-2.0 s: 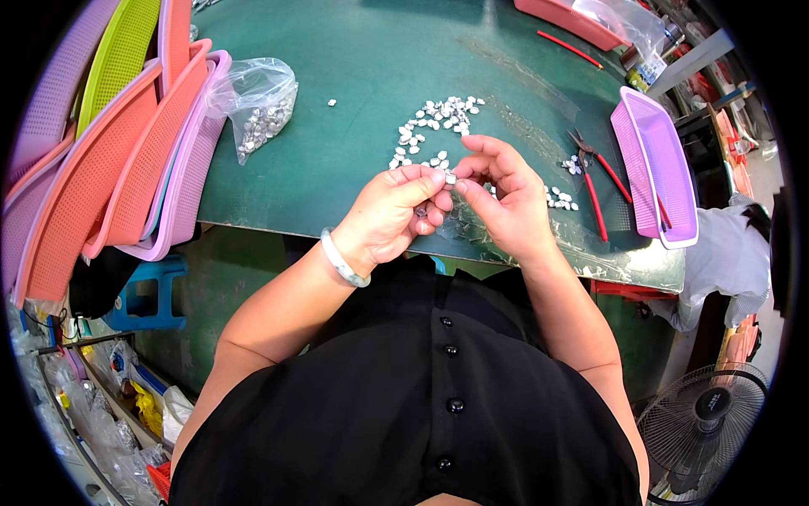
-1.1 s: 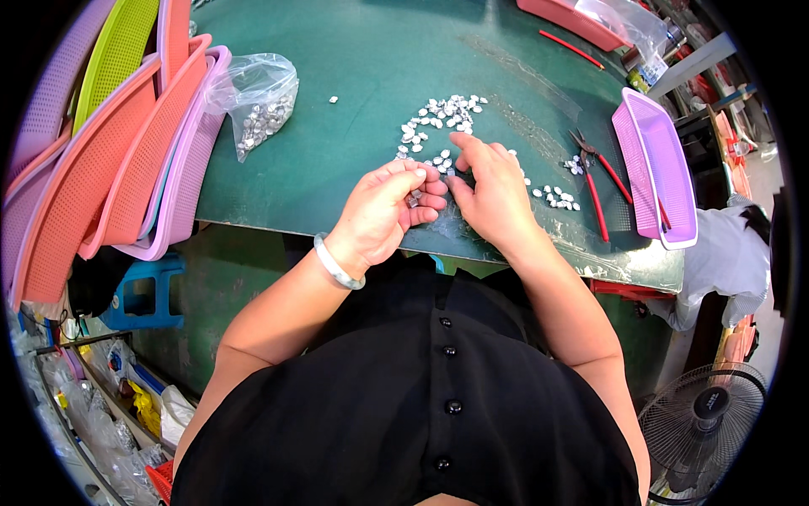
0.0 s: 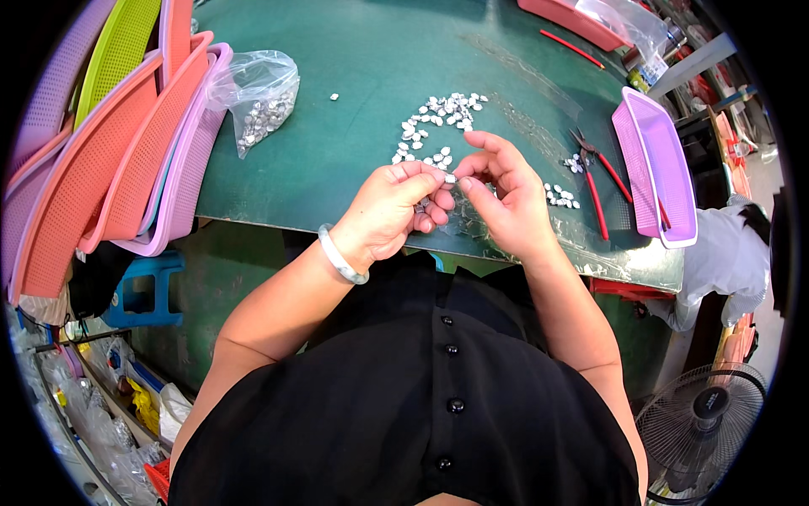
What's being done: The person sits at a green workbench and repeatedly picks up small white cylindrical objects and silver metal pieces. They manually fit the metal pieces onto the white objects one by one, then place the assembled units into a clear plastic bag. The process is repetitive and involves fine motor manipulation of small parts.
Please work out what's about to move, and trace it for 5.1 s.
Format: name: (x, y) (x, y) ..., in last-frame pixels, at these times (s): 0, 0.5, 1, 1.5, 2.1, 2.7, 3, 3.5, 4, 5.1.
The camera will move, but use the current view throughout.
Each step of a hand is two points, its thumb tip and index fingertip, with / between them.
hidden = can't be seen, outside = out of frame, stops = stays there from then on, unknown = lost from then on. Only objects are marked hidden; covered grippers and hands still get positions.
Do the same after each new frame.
small white oval bead: hidden hidden hidden (449, 157) (446, 157) (448, 172) stops
left hand: (438, 171)/(445, 183) (440, 175)/(449, 177) (428, 167)/(437, 172) (424, 169)/(429, 177) (426, 171)/(432, 180) (435, 170)/(440, 179) stops
right hand: (467, 184)/(468, 138) (467, 187)/(467, 139) (473, 166)/(465, 127) (468, 164)/(452, 137) (461, 160)/(441, 128) (461, 175)/(455, 126) (464, 171)/(462, 128) (461, 172)/(463, 129) (461, 173)/(460, 131) (459, 181)/(457, 139)

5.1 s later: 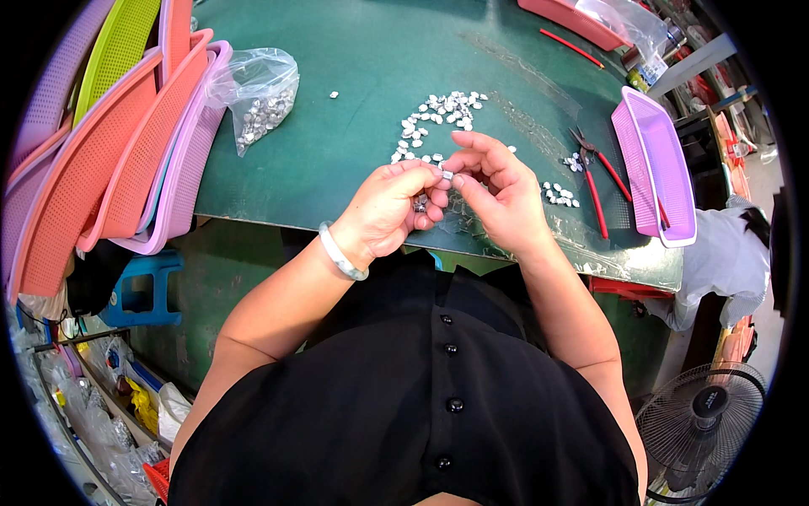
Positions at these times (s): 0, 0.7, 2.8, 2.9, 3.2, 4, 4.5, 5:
bunch of small silver metal pieces: (420, 202) (421, 205) (415, 212) (415, 212) (414, 214) (414, 215) (396, 202) (407, 206)
left hand: (434, 170)/(442, 181) (435, 170)/(441, 185) (437, 179)/(443, 191) (437, 180)/(443, 191) (437, 181)/(443, 195) (433, 183)/(442, 190) (397, 178)/(415, 177) (419, 176)/(429, 183)
right hand: (459, 179)/(457, 137) (459, 183)/(457, 138) (460, 186)/(459, 146) (460, 186)/(459, 146) (460, 188)/(458, 148) (460, 191)/(460, 148) (445, 175)/(437, 141) (447, 182)/(443, 135)

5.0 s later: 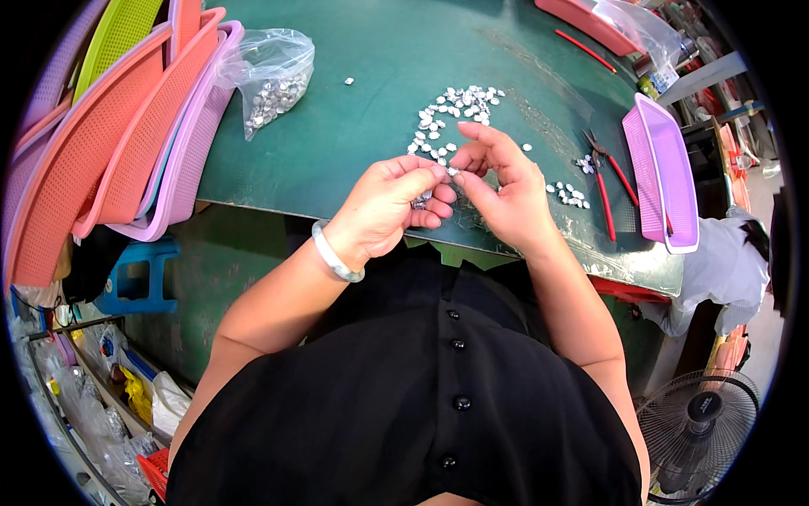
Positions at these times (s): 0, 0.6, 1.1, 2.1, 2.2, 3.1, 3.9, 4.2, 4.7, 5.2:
bunch of small silver metal pieces: (422, 199) (425, 203) (426, 202) (422, 194) (425, 196) (428, 201) (395, 182) (393, 190) (397, 196) (395, 198)
left hand: (436, 169)/(445, 176) (446, 172)/(450, 179) (442, 172)/(452, 174) (434, 162)/(446, 170) (438, 162)/(447, 171) (446, 170)/(453, 177) (392, 152)/(409, 160) (397, 160)/(412, 166) (407, 168)/(418, 170) (406, 170)/(416, 171)
right hand: (464, 176)/(463, 128) (468, 176)/(471, 133) (467, 182)/(471, 133) (468, 165)/(466, 118) (467, 171)/(467, 124) (468, 177)/(476, 127) (464, 183)/(457, 141) (449, 183)/(438, 145) (454, 184)/(447, 149) (448, 186)/(439, 148)

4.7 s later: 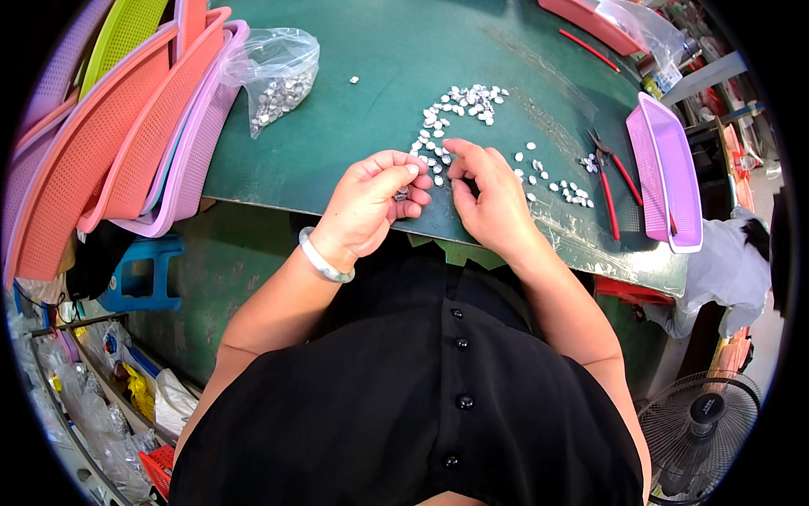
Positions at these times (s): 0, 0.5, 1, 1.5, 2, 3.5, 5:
bunch of small silver metal pieces: (402, 194) (400, 196) (401, 197) (416, 204) hidden hidden (413, 199)
small white oval bead: (439, 181) (438, 183) (439, 183) (448, 178) (453, 177) (485, 219) (446, 168)
left hand: (412, 165)/(422, 168) (411, 168)/(421, 169) (413, 169)/(425, 170) (436, 174)/(443, 182) (443, 173)/(450, 180) (455, 180)/(466, 183) (428, 163)/(437, 173)
right hand: (459, 182)/(451, 147) (453, 184)/(444, 146) (451, 187)/(443, 149) (462, 183)/(465, 134) (468, 182)/(474, 136) (499, 212)/(494, 177) (459, 170)/(455, 126)

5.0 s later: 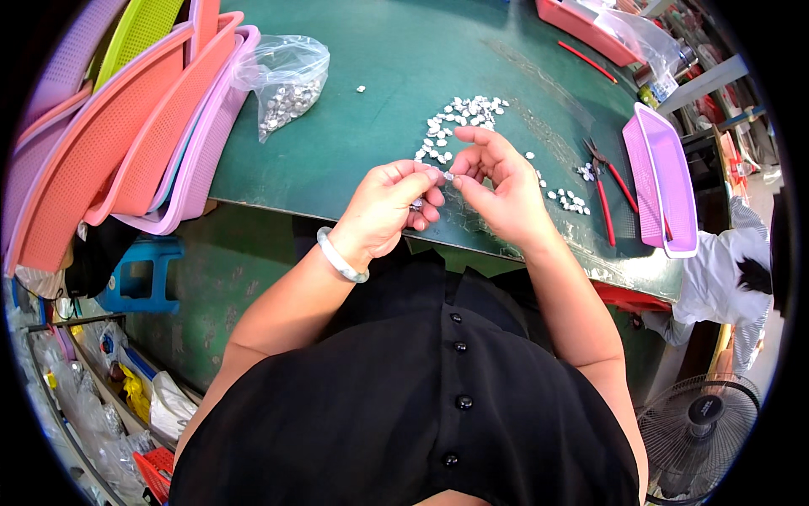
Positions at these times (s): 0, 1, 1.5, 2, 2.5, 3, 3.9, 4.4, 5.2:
small white oval bead: hidden hidden (442, 177) (445, 180) (448, 178) (444, 181) (449, 188) (449, 189) (458, 183)
right hand: (461, 178)/(458, 136) (467, 182)/(464, 139) (456, 188)/(448, 149) (462, 182)/(459, 141) (463, 182)/(461, 141) (466, 184)/(459, 149) (461, 192)/(465, 151) (460, 191)/(464, 148) (479, 184)/(481, 144)

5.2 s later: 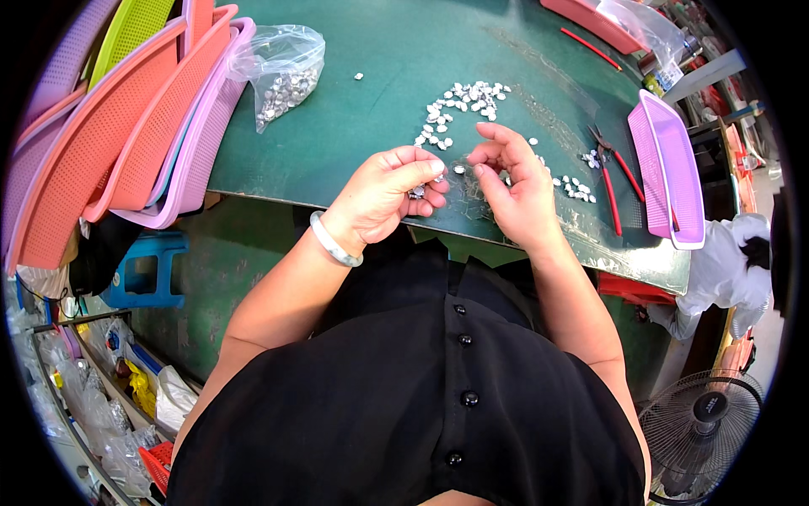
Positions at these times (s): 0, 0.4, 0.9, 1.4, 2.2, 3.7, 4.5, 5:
right hand: (480, 170)/(481, 129) (472, 175)/(463, 140) (467, 174)/(457, 142) (460, 178)/(461, 137) (461, 177)/(461, 135) (462, 171)/(459, 125) (456, 174)/(460, 130) (458, 177)/(462, 127)

